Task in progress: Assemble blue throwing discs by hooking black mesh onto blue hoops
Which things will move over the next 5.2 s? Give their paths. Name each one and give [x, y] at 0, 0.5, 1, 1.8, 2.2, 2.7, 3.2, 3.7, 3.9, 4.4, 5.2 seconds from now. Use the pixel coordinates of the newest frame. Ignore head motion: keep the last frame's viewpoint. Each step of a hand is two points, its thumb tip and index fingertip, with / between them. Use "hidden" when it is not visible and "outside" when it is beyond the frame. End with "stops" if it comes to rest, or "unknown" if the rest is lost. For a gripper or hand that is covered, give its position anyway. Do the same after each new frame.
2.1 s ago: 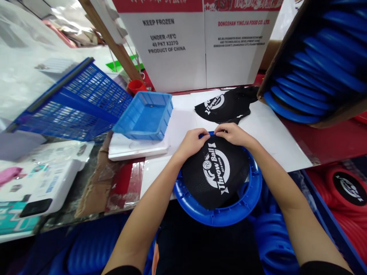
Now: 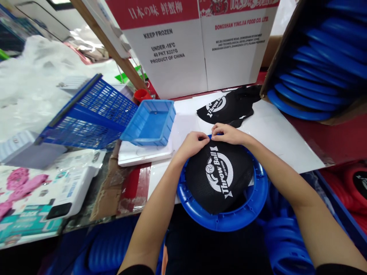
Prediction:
blue plastic hoop: [222, 183] [223, 182] [223, 183] [222, 184] [225, 180] [230, 179] [230, 179] [228, 177] stops
black Throw Ball mesh: [219, 175] [220, 175] [219, 175] [219, 177] [222, 172] [228, 170] [228, 170] [227, 167] stops
left hand: [209, 139]/[211, 142] [209, 140]/[211, 142] [209, 141]/[210, 143] [209, 137]/[211, 140] [210, 146]/[204, 146] [215, 148]/[217, 144] [209, 147]/[207, 148] [205, 140]/[206, 143] [205, 140]/[206, 143] [205, 139]/[206, 138] [203, 140]/[208, 142]
right hand: [212, 139]/[213, 141] [213, 139]/[213, 141] [214, 139]/[214, 140] [214, 140]/[216, 142] [223, 135]/[224, 138] [228, 140]/[226, 139] [227, 145]/[227, 142] [226, 135]/[227, 136] stops

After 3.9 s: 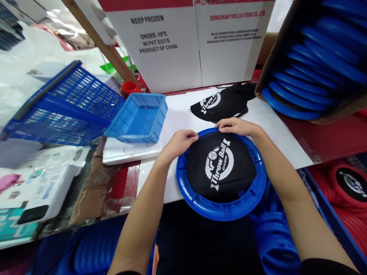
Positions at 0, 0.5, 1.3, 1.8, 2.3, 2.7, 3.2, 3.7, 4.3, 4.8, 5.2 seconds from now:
blue plastic hoop: [221, 174] [222, 175] [222, 175] [221, 175] [218, 184] [218, 185] [217, 184] [217, 185] stops
black Throw Ball mesh: [220, 165] [219, 166] [219, 166] [219, 167] [216, 175] [216, 175] [216, 175] [216, 175] stops
left hand: [198, 137]/[199, 140] [198, 137]/[199, 135] [196, 138]/[201, 140] [200, 141]/[201, 143] [203, 144]/[204, 144] [204, 138]/[206, 141] [205, 138]/[207, 137] [203, 140]/[207, 142] [205, 143]/[207, 145] stops
right hand: [219, 132]/[221, 134] [220, 132]/[220, 135] [219, 131]/[220, 134] [213, 134]/[213, 135] [213, 139]/[215, 141] [212, 138]/[214, 140] [212, 138]/[213, 139] [211, 138]/[213, 140] [210, 140]/[212, 141] stops

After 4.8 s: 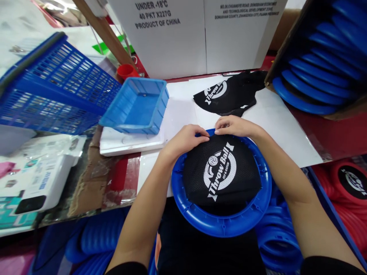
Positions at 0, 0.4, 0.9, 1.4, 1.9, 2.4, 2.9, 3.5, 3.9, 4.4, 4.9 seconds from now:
blue plastic hoop: [221, 183] [221, 183] [221, 183] [221, 182] [221, 180] [220, 173] [218, 171] [224, 155] [221, 172] [221, 176] [220, 176]
black Throw Ball mesh: [220, 173] [220, 173] [220, 173] [219, 172] [219, 171] [218, 163] [215, 161] [220, 151] [219, 166] [217, 169] [216, 168]
left hand: [208, 139]/[210, 139] [208, 139]/[210, 139] [208, 140]/[210, 140] [214, 137]/[214, 139] [212, 136]/[212, 138] [203, 131]/[205, 130] [201, 131]/[210, 130] [198, 130]/[194, 133] [210, 156]/[210, 135] [203, 134]/[202, 136] [200, 134]/[202, 127]
right hand: [214, 134]/[217, 134] [213, 134]/[216, 134] [214, 134]/[218, 134] [216, 132]/[217, 134] [216, 130]/[216, 133] [221, 132]/[218, 130] [224, 116]/[220, 119] [229, 136]/[222, 124] [222, 137]/[223, 134] [221, 130]/[223, 130] [219, 129]/[219, 130]

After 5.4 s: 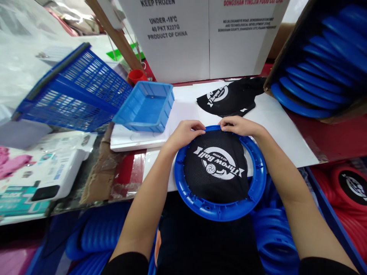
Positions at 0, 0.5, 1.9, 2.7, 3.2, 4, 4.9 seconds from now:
blue plastic hoop: [220, 173] [220, 174] [219, 175] [217, 177] [218, 168] [223, 171] [224, 160]
black Throw Ball mesh: [217, 167] [216, 167] [215, 167] [213, 168] [215, 160] [220, 165] [223, 156]
left hand: [205, 131]/[206, 131] [203, 133]/[205, 132] [209, 131]/[210, 131] [215, 137]/[213, 136] [205, 131]/[204, 132] [205, 132]/[206, 136] [210, 136]/[208, 135]
right hand: [221, 130]/[222, 131] [222, 130]/[221, 131] [215, 130]/[215, 132] [214, 131]/[215, 133] [225, 121]/[225, 122] [229, 151]/[232, 146] [237, 135]/[240, 132]

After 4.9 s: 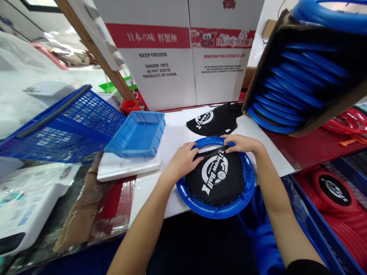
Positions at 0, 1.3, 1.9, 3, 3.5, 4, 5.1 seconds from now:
left hand: [201, 156]/[199, 154] [195, 149]/[192, 147] [194, 151]/[192, 147] [197, 149]/[198, 151] [198, 145]/[198, 143] [198, 145]/[198, 138] [196, 146]/[201, 148]
right hand: [225, 152]/[227, 149] [223, 142]/[223, 143] [224, 143]/[225, 144] [221, 147]/[222, 145] [222, 146]/[221, 143] stops

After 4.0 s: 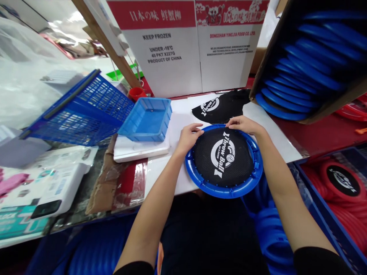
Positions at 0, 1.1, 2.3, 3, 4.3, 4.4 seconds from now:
blue plastic hoop: [224, 161] [223, 161] [221, 171] [221, 173] stops
black Throw Ball mesh: [222, 157] [222, 156] [219, 166] stops
left hand: [204, 131]/[203, 125] [201, 133]/[207, 135] [208, 140]/[209, 140] [203, 138]/[205, 136] [201, 138]/[205, 138] [200, 137]/[204, 139]
right hand: [227, 129]/[227, 128] [228, 130]/[228, 130] [215, 139]/[214, 138] [213, 133]/[212, 136] [207, 135]/[206, 136] [207, 135]/[206, 136]

